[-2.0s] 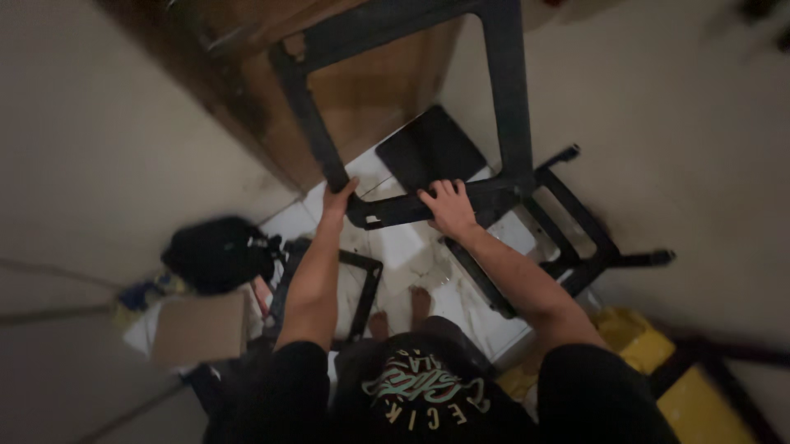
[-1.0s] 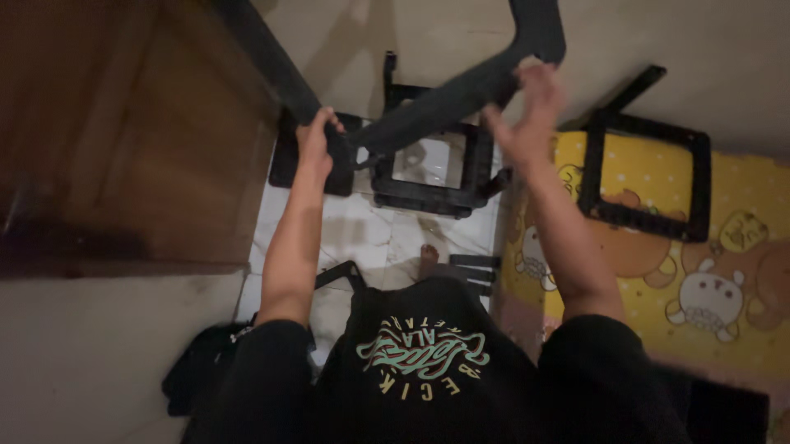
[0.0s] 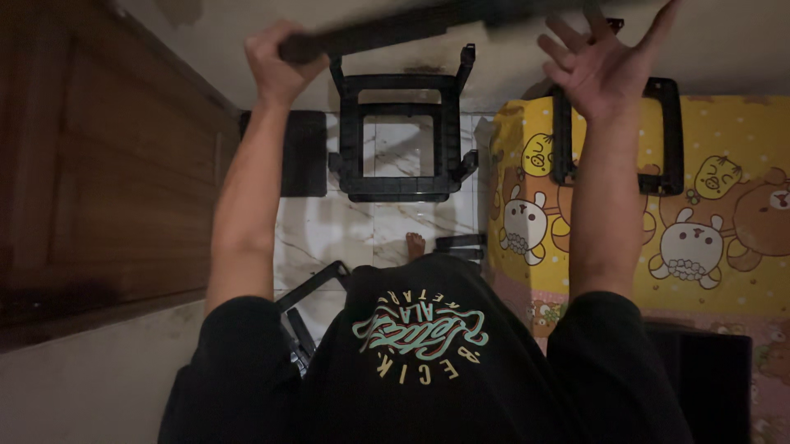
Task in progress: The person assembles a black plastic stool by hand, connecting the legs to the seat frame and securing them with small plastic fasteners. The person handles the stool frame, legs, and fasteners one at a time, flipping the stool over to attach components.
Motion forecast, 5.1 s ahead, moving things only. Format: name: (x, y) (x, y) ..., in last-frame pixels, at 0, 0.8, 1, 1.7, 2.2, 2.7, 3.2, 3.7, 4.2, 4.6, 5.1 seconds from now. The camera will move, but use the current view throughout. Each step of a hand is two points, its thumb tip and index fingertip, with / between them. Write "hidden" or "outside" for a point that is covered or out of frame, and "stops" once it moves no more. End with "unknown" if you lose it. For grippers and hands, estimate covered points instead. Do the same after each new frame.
black square plastic frame: (432, 19) (435, 66) (441, 60) (424, 71) (427, 101) (413, 102) (401, 106) (401, 94) (442, 107) (433, 117) (418, 137)
left hand: (324, 52)/(305, 37) (293, 89)/(284, 83) (317, 113)/(347, 115) (317, 120)/(337, 127) (329, 141)/(335, 146) (319, 149)/(325, 150) (311, 160)/(323, 158) (371, 186)/(377, 183) (295, 160)/(318, 160) (331, 170)/(330, 174) (331, 174)/(324, 180)
right hand: (679, 12)/outside (506, 140)/(499, 132) (488, 153)/(481, 139) (532, 158)/(503, 148) (526, 152)/(517, 179) (518, 145)/(510, 161) (529, 139)/(513, 144) (443, 163)/(453, 141) (517, 141)/(514, 113) (511, 140)/(505, 124) (492, 157)/(486, 146)

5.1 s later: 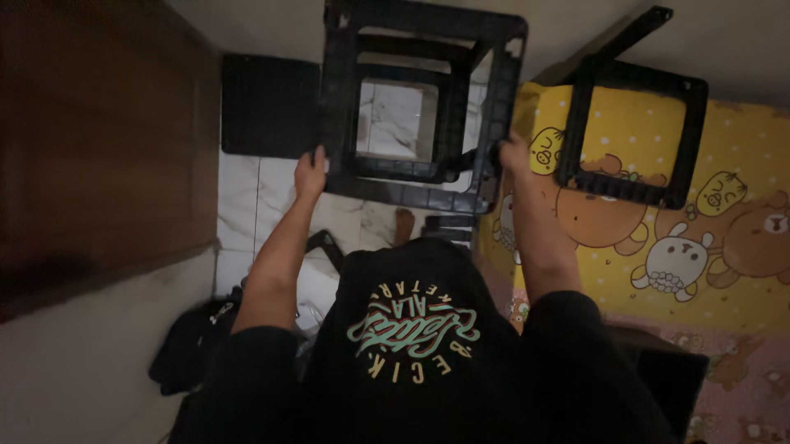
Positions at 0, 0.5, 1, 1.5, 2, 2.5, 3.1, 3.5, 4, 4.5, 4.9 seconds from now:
black square plastic frame: (420, 107) (405, 111) (403, 124) (393, 127) (379, 148) (360, 150) (362, 153) (352, 157) (355, 158) (358, 163) (360, 167)
left hand: (320, 144)/(313, 149) (331, 166)/(309, 161) (337, 186)/(318, 173) (323, 163)/(291, 142) (400, 166)/(393, 161) (434, 232)/(433, 224) (435, 205)/(425, 190) (426, 204)/(426, 187) (427, 205)/(425, 182) (433, 207)/(431, 182) (442, 211)/(431, 192)
right hand: (499, 137)/(495, 122) (486, 143)/(483, 128) (484, 147)/(486, 134) (477, 156)/(477, 147) (454, 186)/(457, 178) (451, 223)/(451, 217) (458, 220)/(460, 209) (450, 220)/(451, 200) (451, 215)/(453, 199) (449, 216)/(456, 207) (453, 212)/(460, 206)

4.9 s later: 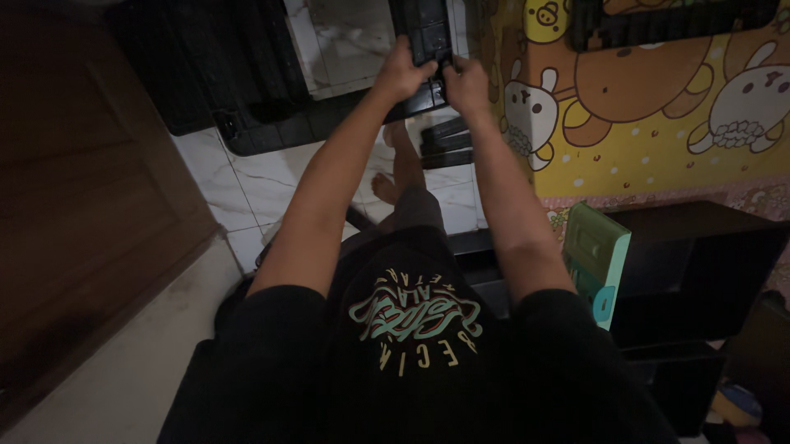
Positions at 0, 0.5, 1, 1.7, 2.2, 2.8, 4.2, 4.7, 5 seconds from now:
black square plastic frame: (318, 35) (319, 29) (319, 33) (319, 32) (319, 30) (317, 32) outside stops
left hand: (434, 67)/(416, 45) (432, 65)/(416, 39) (434, 73)/(431, 67) (425, 87)/(426, 63) (429, 76)/(431, 71) (436, 52)/(437, 61) (383, 26)/(382, 50) (228, 67)/(240, 68) (213, 84)/(225, 86)
right hand: (447, 63)/(455, 52) (445, 73)/(446, 63) (441, 72)/(445, 57) (445, 77)/(448, 56) (449, 72)/(451, 47) (457, 53)/(449, 53) (480, 43)/(487, 39) (315, 33)/(321, 32) (255, 77)/(269, 54)

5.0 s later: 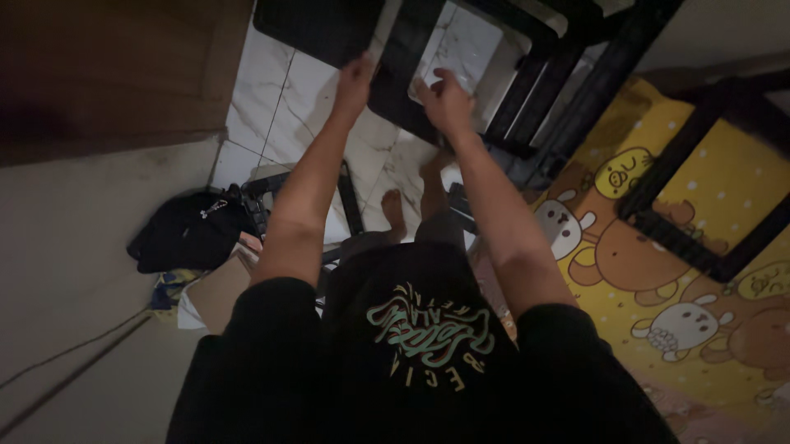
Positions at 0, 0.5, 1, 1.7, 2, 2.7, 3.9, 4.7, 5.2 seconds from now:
black square plastic frame: (512, 55) (511, 41) (540, 54) (571, 78) (569, 78) (571, 73) (559, 68) (548, 115) (553, 120)
left hand: (367, 56)/(367, 59) (364, 69)/(378, 84) (389, 74)/(401, 89) (425, 96)/(429, 94) (432, 86)/(437, 92) (437, 89)/(430, 95) (427, 66)/(430, 71) (476, 7)/outside (487, 4)/outside
right hand: (419, 84)/(438, 72) (383, 99)/(385, 91) (415, 103)/(410, 98) (453, 103)/(450, 108) (458, 89)/(454, 98) (464, 75)/(465, 94) (467, 76)/(468, 90) outside/(502, 4) outside

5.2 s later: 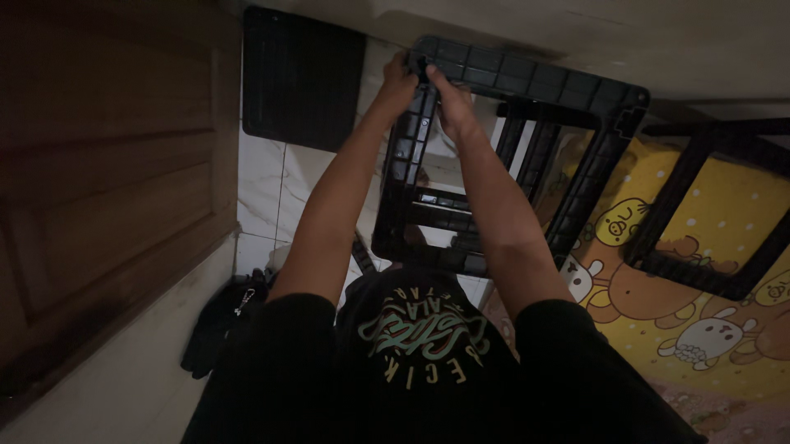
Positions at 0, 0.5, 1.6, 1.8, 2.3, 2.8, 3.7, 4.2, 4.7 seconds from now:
black square plastic frame: (504, 166) (500, 162) (498, 164) (496, 164) (496, 165) (493, 162) (493, 161) (489, 163) (485, 163)
left hand: (416, 72)/(410, 51) (416, 74)/(417, 47) (418, 52)/(423, 55) (415, 51)/(423, 56) (404, 42)/(433, 62) (404, 45)/(426, 55) (414, 53)/(394, 67) (410, 44)/(404, 66) (404, 41)/(406, 44)
right hand: (430, 70)/(429, 66) (438, 63)/(434, 74) (443, 66)/(432, 83) (441, 68)/(431, 87) (450, 68)/(439, 79) (448, 68)/(435, 85) (446, 62)/(424, 73) (439, 45)/(420, 58) (437, 48)/(421, 50)

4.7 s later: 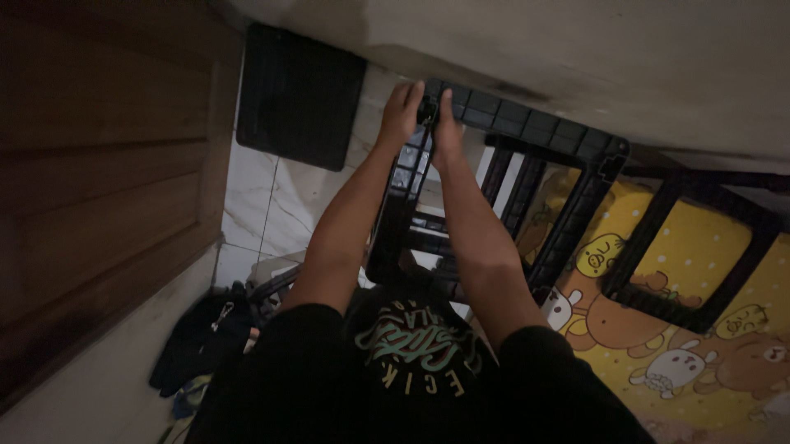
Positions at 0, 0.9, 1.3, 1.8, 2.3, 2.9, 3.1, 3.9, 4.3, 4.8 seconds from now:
black square plastic frame: (491, 200) (496, 196) (498, 196) (499, 193) (503, 200) (503, 200) (476, 217) (460, 221) stops
left hand: (419, 84)/(419, 86) (420, 87)/(419, 84) (423, 85)/(422, 93) (415, 83)/(417, 75) (480, 111)/(477, 100) (540, 160)/(537, 153) (541, 139)/(546, 125) (523, 150)/(529, 136) (521, 151)/(524, 137) (543, 152)/(526, 144)
right hand: (448, 93)/(433, 93) (451, 95)/(431, 107) (451, 92)/(435, 102) (458, 89)/(432, 90) (506, 117)/(475, 115) (568, 169)/(556, 167) (537, 165)/(544, 160) (526, 174)/(525, 163) (524, 172)/(524, 165) (547, 168)/(517, 160)

